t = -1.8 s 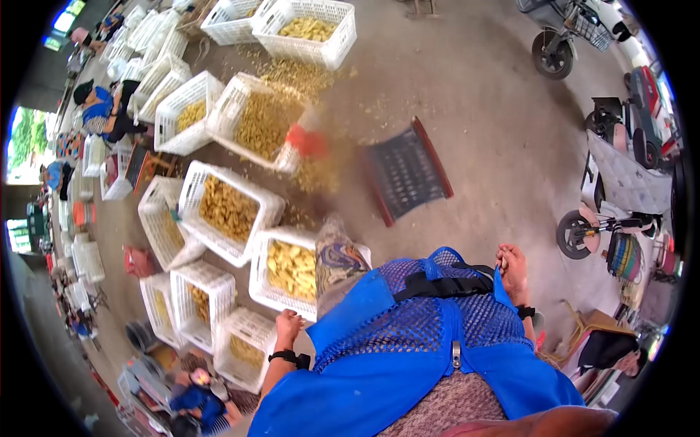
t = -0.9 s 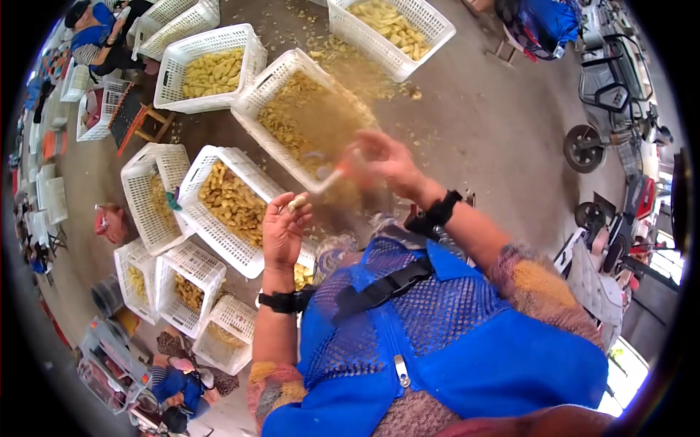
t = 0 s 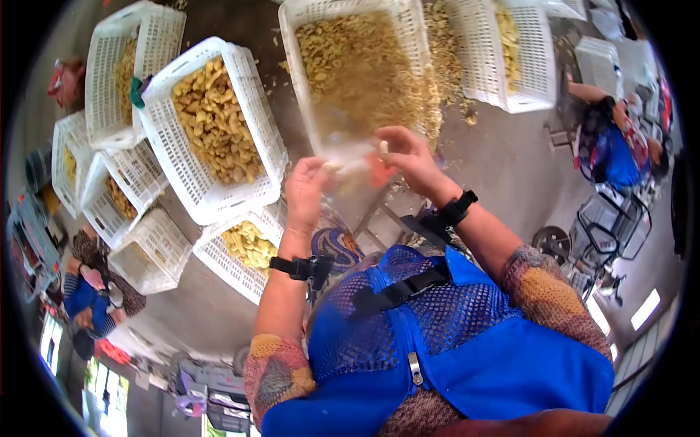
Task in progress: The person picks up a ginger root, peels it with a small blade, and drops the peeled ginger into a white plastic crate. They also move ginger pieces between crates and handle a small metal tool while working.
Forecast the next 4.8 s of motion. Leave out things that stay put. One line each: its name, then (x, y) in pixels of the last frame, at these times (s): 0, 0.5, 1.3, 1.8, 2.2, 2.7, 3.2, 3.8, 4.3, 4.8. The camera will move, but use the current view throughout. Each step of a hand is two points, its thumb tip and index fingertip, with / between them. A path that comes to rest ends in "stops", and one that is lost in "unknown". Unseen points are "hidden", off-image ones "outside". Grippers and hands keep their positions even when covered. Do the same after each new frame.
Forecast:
small pale ginger piece: (329, 166) (350, 154) (361, 233) (358, 249) (345, 226) (343, 224) (339, 221) (340, 227) (341, 230) (343, 237)
left hand: (326, 166)/(326, 161) (350, 154)/(347, 150) (360, 238)/(359, 232) (356, 253)/(356, 248) (340, 230)/(343, 225) (336, 226)/(340, 222) (334, 227)/(335, 221) (337, 230)/(338, 225) (338, 233)/(339, 229) (336, 235)/(338, 235)
right hand: (381, 155)/(376, 134) (355, 159)/(352, 156) (369, 236)/(367, 232) (366, 252)/(365, 249) (353, 229)/(350, 228) (352, 228)/(349, 226) (347, 221)/(345, 220) (348, 225)/(348, 226) (348, 231)/(347, 230) (349, 239)/(348, 239)

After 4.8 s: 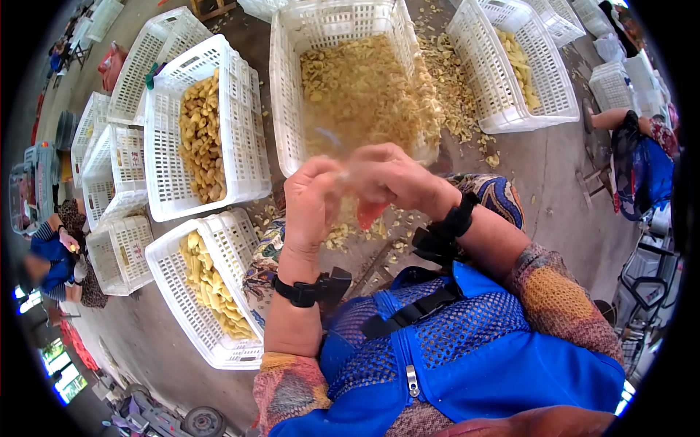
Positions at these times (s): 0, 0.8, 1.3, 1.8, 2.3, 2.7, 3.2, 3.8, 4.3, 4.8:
small pale ginger piece: (343, 175) (332, 157) (340, 159) (340, 158) (339, 161) (350, 146) (361, 142) (352, 152) (352, 158) (348, 152)
left hand: (333, 172)/(337, 171) (334, 167)/(326, 153) (337, 167)/(336, 155) (339, 170)/(336, 160) (330, 173)/(327, 165) (433, 392)/(443, 372) (353, 166)/(349, 152) (351, 162)/(348, 154) (347, 166)/(350, 160) (358, 157)/(351, 158)
right hand: (353, 171)/(353, 179) (349, 161)/(339, 162) (350, 161)/(342, 161) (355, 161)/(346, 159) (357, 161)/(345, 162) (367, 156)/(351, 147) (377, 153)/(370, 140) (363, 163)/(360, 153) (363, 167)/(362, 160) (362, 148)/(363, 149)

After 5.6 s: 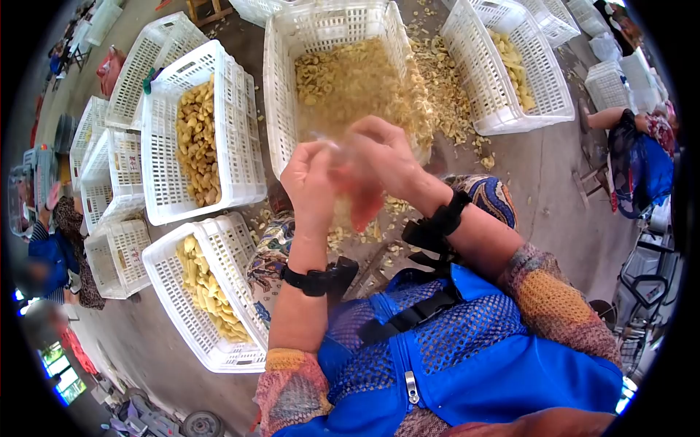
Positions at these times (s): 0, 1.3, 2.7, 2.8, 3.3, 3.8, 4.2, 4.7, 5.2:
small pale ginger piece: hidden hidden hidden hidden (367, 142) (349, 134) (345, 135) (348, 128) (346, 129)
left hand: (323, 150)/(331, 147) (389, 227)/(385, 223) (406, 171)/(401, 166) (394, 168)/(390, 163) (363, 151)/(362, 136) (344, 139)/(341, 122) (344, 140)/(339, 126) (344, 139)/(340, 126) (349, 140)/(347, 130)

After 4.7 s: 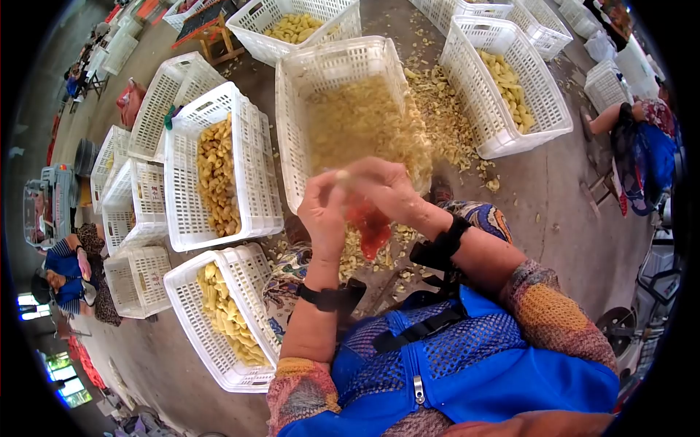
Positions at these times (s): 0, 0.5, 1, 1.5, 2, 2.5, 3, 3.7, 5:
left hand: (339, 184)/(336, 173) (342, 185)/(340, 177) (341, 185)/(340, 173) (339, 183)/(340, 177) (330, 182)/(329, 177) (323, 185)/(330, 179) (330, 181)/(331, 174) stops
right hand: (351, 181)/(347, 174) (352, 178)/(348, 177) (354, 175)/(349, 175) (351, 176)/(350, 177) (343, 177)/(342, 174) (342, 181)/(340, 177) (342, 175)/(339, 173) (342, 169)/(338, 173) (337, 177)/(345, 183)

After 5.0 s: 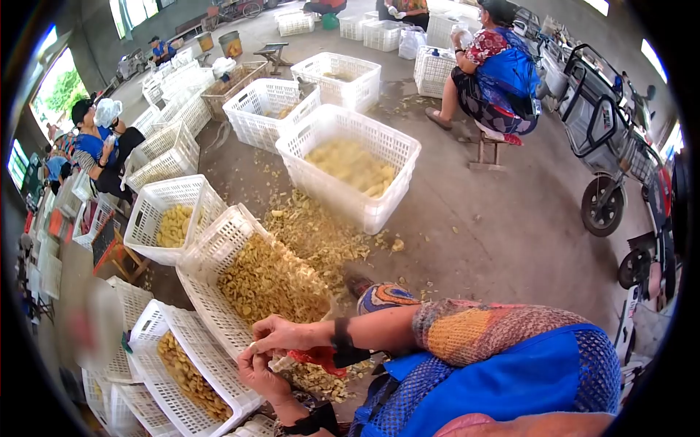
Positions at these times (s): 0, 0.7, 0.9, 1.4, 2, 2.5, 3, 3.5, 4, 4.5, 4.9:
left hand: (255, 351)/(255, 350) (252, 345)/(246, 339) (256, 343)/(250, 340) (253, 350)/(249, 346) (234, 367)/(229, 365) outside/(349, 435) (261, 342)/(252, 334) (263, 342)/(251, 332) (255, 342)/(246, 338) (252, 341)/(254, 345) (250, 341)/(254, 343)
right hand: (253, 348)/(262, 347) (249, 328)/(250, 334) (250, 332)/(250, 337) (256, 339)/(247, 339) (259, 333)/(251, 332) (262, 331)/(252, 331) (262, 328)/(253, 328) (262, 334)/(255, 336) (258, 330)/(249, 324) stops

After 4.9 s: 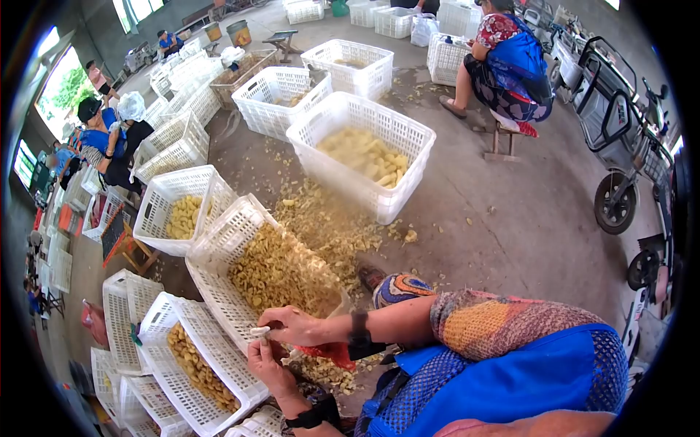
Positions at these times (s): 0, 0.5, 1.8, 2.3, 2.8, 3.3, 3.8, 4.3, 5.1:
left hand: (262, 340)/(267, 342) (259, 341)/(264, 344) (256, 343)/(262, 345) (255, 344)/(261, 339) (256, 346)/(264, 338) (255, 346)/(266, 339) (259, 344)/(267, 336) (259, 344)/(269, 336) (231, 388)/(231, 386)
right hand: (270, 334)/(262, 324) (270, 337)/(271, 333) (270, 340)/(272, 339) (276, 345)/(275, 340) (276, 349)/(273, 345) (275, 347)/(274, 341) (273, 346)/(273, 339) unknown

